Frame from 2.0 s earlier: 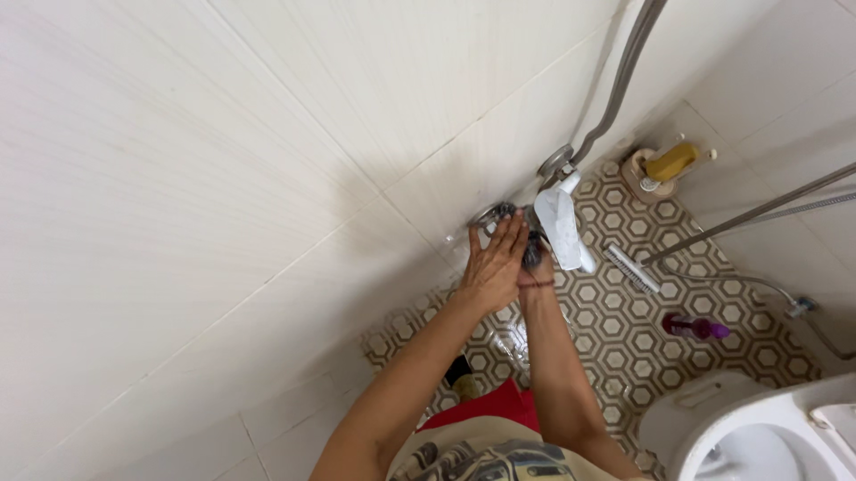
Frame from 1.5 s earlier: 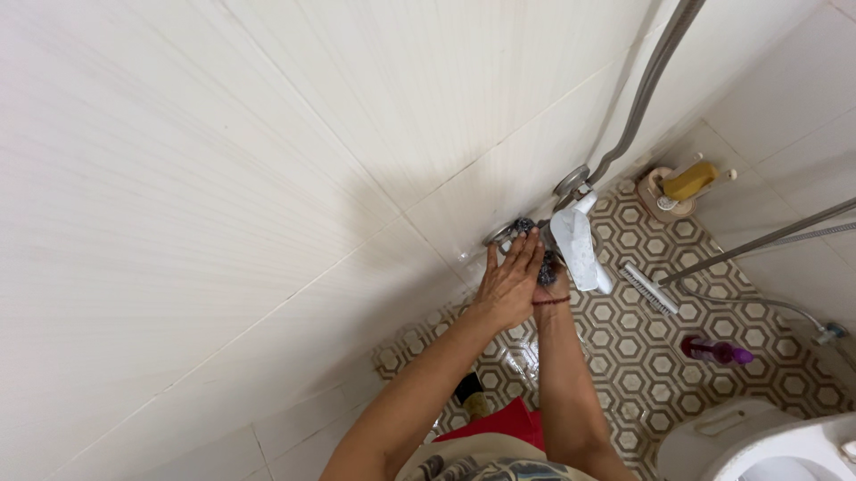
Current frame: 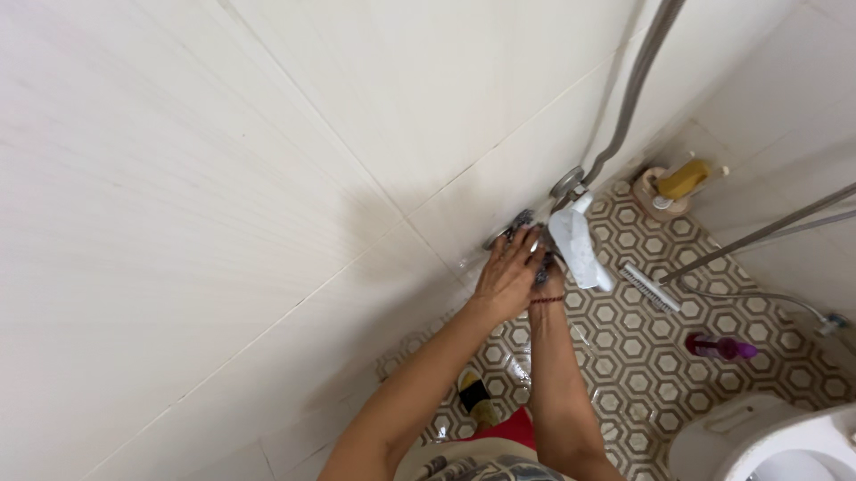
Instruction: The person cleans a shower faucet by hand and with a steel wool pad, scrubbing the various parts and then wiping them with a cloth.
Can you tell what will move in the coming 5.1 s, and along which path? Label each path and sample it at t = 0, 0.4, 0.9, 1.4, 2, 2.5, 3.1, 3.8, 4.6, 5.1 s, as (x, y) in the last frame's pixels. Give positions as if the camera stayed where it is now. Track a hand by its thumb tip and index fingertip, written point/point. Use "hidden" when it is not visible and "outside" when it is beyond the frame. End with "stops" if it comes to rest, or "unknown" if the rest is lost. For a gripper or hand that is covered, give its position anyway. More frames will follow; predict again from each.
gray steel wool pad: (543, 267) (561, 327) (580, 198) (577, 196) (588, 200) (639, 265) (544, 203) (552, 247) (547, 220) (551, 254)
left hand: (536, 296)/(538, 245) (540, 257)/(535, 227) (541, 245)/(540, 228) (543, 253)/(534, 221) (537, 245)/(538, 222) (540, 244)/(537, 245) (531, 255)/(529, 219) (537, 244)/(541, 203) (534, 247)/(538, 209) (536, 247)/(540, 212)
right hand: (547, 249)/(534, 234) (584, 326)/(565, 310) (582, 227)/(568, 196) (583, 216)/(558, 201) (586, 205)/(599, 189) (646, 261)/(643, 247) (564, 215)/(545, 203) (559, 231)/(542, 212) (567, 234)/(542, 214) (568, 239)/(545, 221)

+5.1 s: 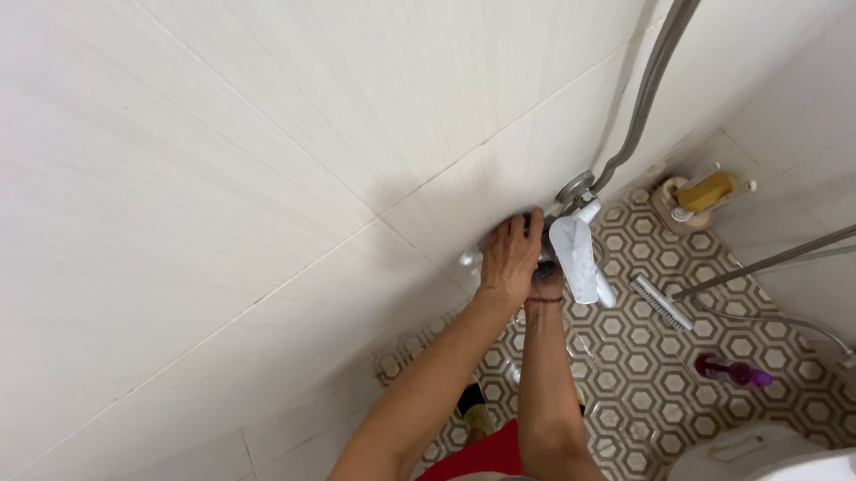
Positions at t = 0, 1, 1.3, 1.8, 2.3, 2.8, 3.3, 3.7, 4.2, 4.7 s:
gray steel wool pad: (544, 254) (541, 258) (546, 259) (545, 260) (551, 227) (545, 259) (542, 267) (558, 324) (611, 236) (629, 277)
left hand: (526, 244)/(533, 206) (524, 254)/(534, 215) (527, 254)/(538, 212) (526, 262)/(539, 218) (529, 261)/(540, 213) (528, 259)/(538, 212) (531, 261)/(537, 223) (530, 259)/(544, 233) (546, 258)/(560, 236) (542, 266)/(551, 248)
right hand: (563, 239)/(541, 218) (567, 242)/(543, 225) (551, 251)/(535, 233) (572, 244)/(550, 229) (571, 247)/(552, 230) (562, 244)/(544, 228) (559, 251)/(542, 235) (579, 326)/(565, 312) (603, 247)/(615, 225) (634, 275)/(636, 253)

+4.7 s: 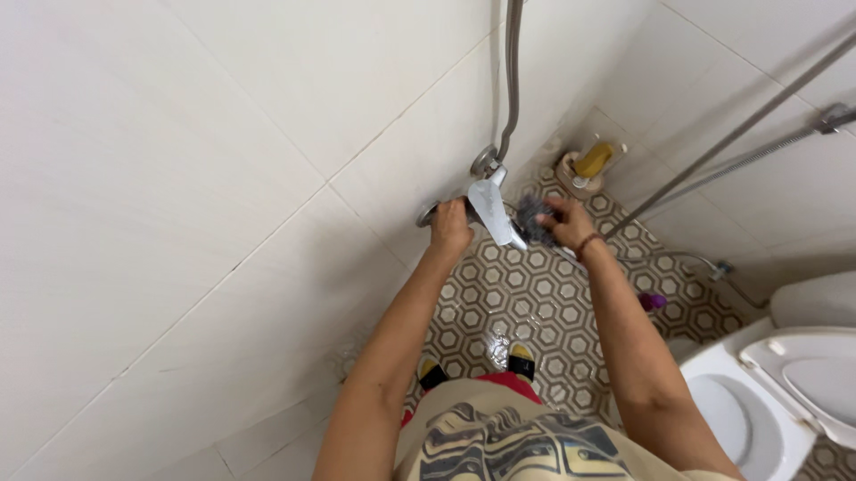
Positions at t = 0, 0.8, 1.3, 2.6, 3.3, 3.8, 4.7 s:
gray steel wool pad: (534, 220) (526, 244) (462, 263) (453, 213) (469, 247) (457, 276) (464, 201)
left hand: (464, 222)/(467, 206) (464, 244)/(464, 214) (437, 230)/(446, 214) (437, 231)/(434, 235) (452, 255)/(457, 217) (446, 277)/(436, 278) (455, 218)/(457, 216)
right hand: (536, 218)/(536, 201) (527, 253)/(527, 238) (465, 266)/(474, 244) (438, 234)/(447, 219) (478, 247)/(465, 233) (472, 274)/(464, 260) (511, 280)/(526, 259)

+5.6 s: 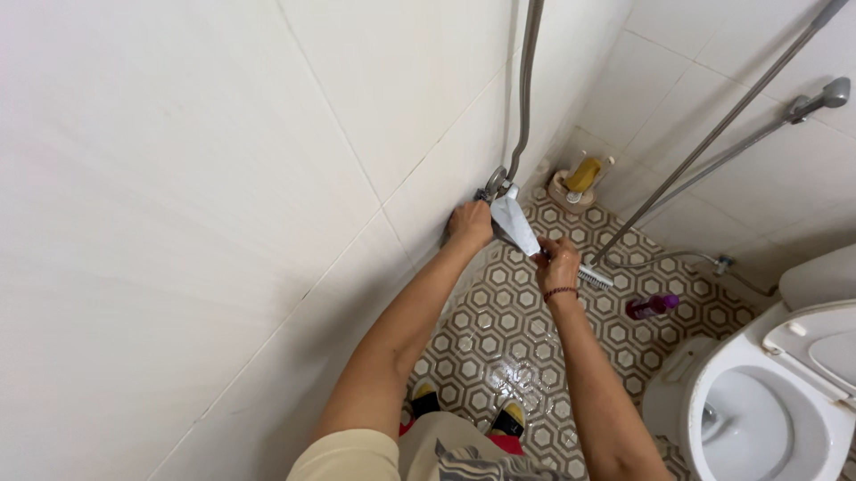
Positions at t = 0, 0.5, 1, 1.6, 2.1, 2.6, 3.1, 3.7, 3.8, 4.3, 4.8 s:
gray steel wool pad: (481, 199) (474, 207) (512, 287) (508, 201) (502, 192) (520, 203) (545, 180) (542, 294) (525, 314) (503, 267) (484, 215)
left hand: (480, 222)/(481, 220) (476, 238)/(478, 231) (505, 318)/(507, 280) (502, 245)/(492, 218) (486, 244)/(486, 236) (477, 235)/(483, 235) (483, 259)/(482, 229) (509, 282)/(513, 288) (514, 301)/(506, 302) (480, 260)/(484, 235) (478, 243)/(478, 241)
right hand: (537, 256)/(539, 240) (536, 259)/(539, 243) (516, 300)/(520, 277) (525, 220)/(514, 201) (512, 209)/(511, 192) (522, 195)/(514, 182) (560, 190)/(549, 165) (558, 294)/(548, 275) (537, 309)/(527, 301) (520, 268)/(499, 257) (517, 232)/(503, 220)

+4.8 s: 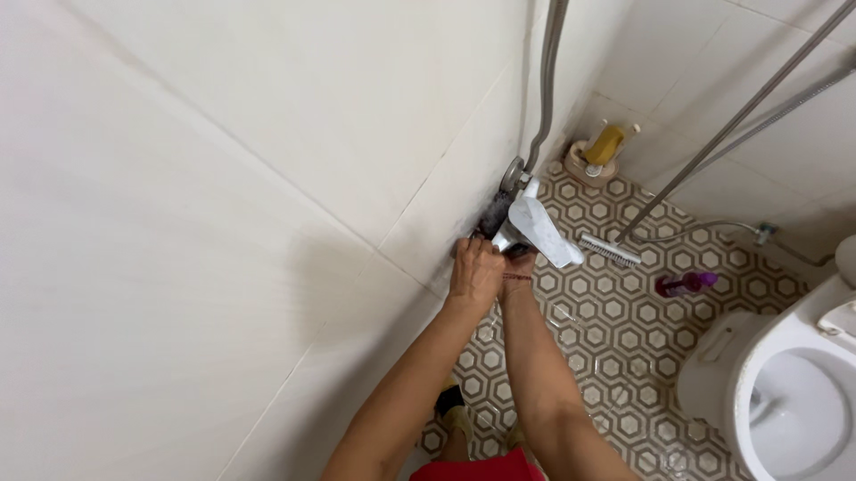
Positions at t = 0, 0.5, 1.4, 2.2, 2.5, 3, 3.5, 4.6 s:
gray steel wool pad: (496, 214) (498, 203) (505, 196) (509, 188) (506, 200) stops
right hand: (535, 231)/(519, 218) (531, 229)/(512, 214) (526, 216)/(511, 205) (528, 204)/(513, 195) (526, 206)/(510, 197) (526, 209)/(510, 200) (519, 223)/(502, 215) (522, 217)/(505, 209)

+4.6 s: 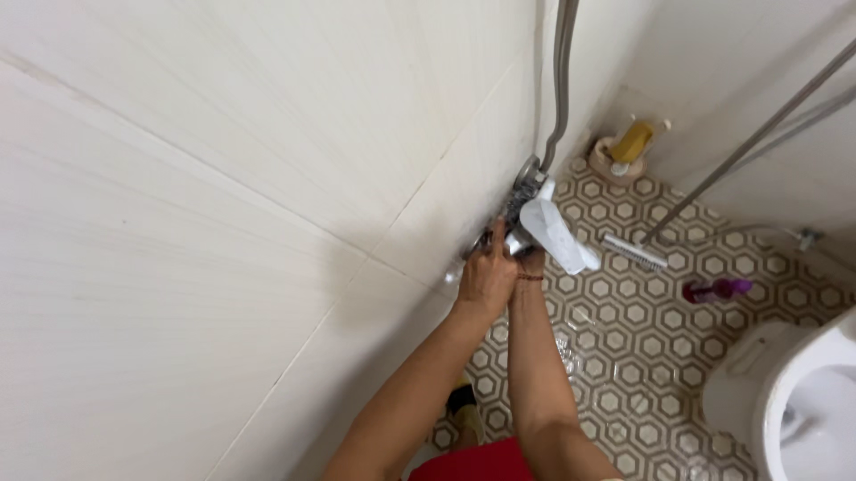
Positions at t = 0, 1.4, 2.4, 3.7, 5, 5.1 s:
gray steel wool pad: (515, 207) (572, 249) (511, 286) (479, 237) (538, 273) (536, 281)
left hand: (500, 264)/(497, 253) (506, 241)/(504, 223) (471, 268)/(485, 265) (461, 260)/(484, 245) (476, 249)/(488, 245) (481, 249)/(486, 246)
right hand: (535, 226)/(518, 218) (584, 252)/(578, 243) (516, 296)/(520, 277) (485, 236)/(487, 228) (558, 272)/(554, 259) (560, 285)/(552, 272)

